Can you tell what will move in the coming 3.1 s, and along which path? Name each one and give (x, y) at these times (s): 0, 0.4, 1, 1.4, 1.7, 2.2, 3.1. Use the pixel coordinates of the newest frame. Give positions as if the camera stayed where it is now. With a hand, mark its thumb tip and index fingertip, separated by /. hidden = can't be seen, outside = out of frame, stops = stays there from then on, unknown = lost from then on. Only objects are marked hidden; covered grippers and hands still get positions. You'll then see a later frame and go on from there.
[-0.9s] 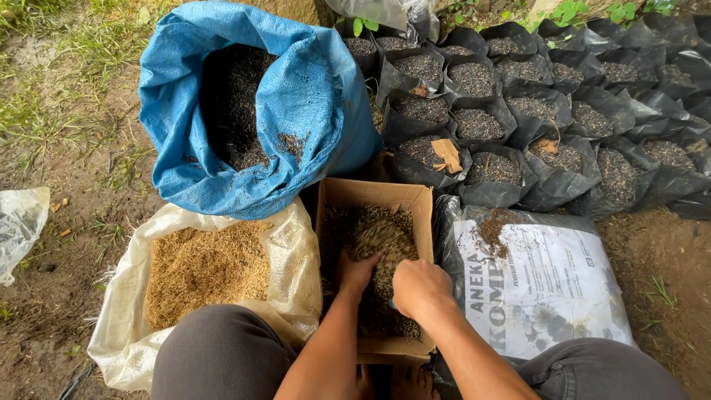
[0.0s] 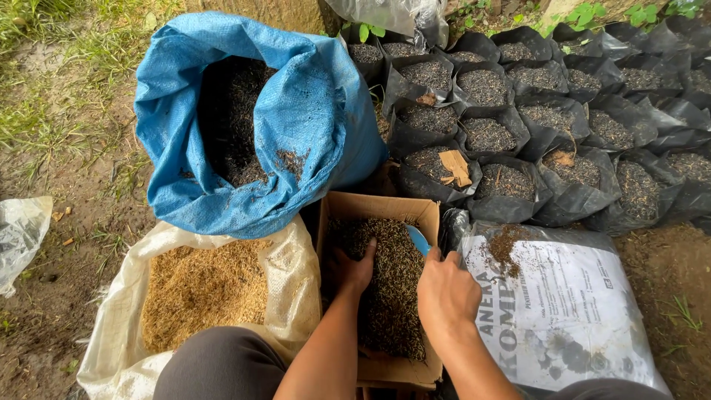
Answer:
small blue garden trowel: (419, 241) (420, 244) (396, 255) (399, 274) (409, 268) (424, 249) (405, 282)
left hand: (373, 239)/(333, 248) (373, 225)/(334, 237) (375, 227)/(339, 240) (373, 248)/(367, 264) (384, 249)/(361, 233) (395, 239)/(352, 220) (379, 240)/(370, 246)
right hand: (443, 277)/(438, 249) (430, 278)/(434, 258) (404, 289)/(404, 264) (418, 299)/(414, 289) (435, 298)/(430, 278) (426, 278)/(437, 261) (441, 296)/(426, 299)

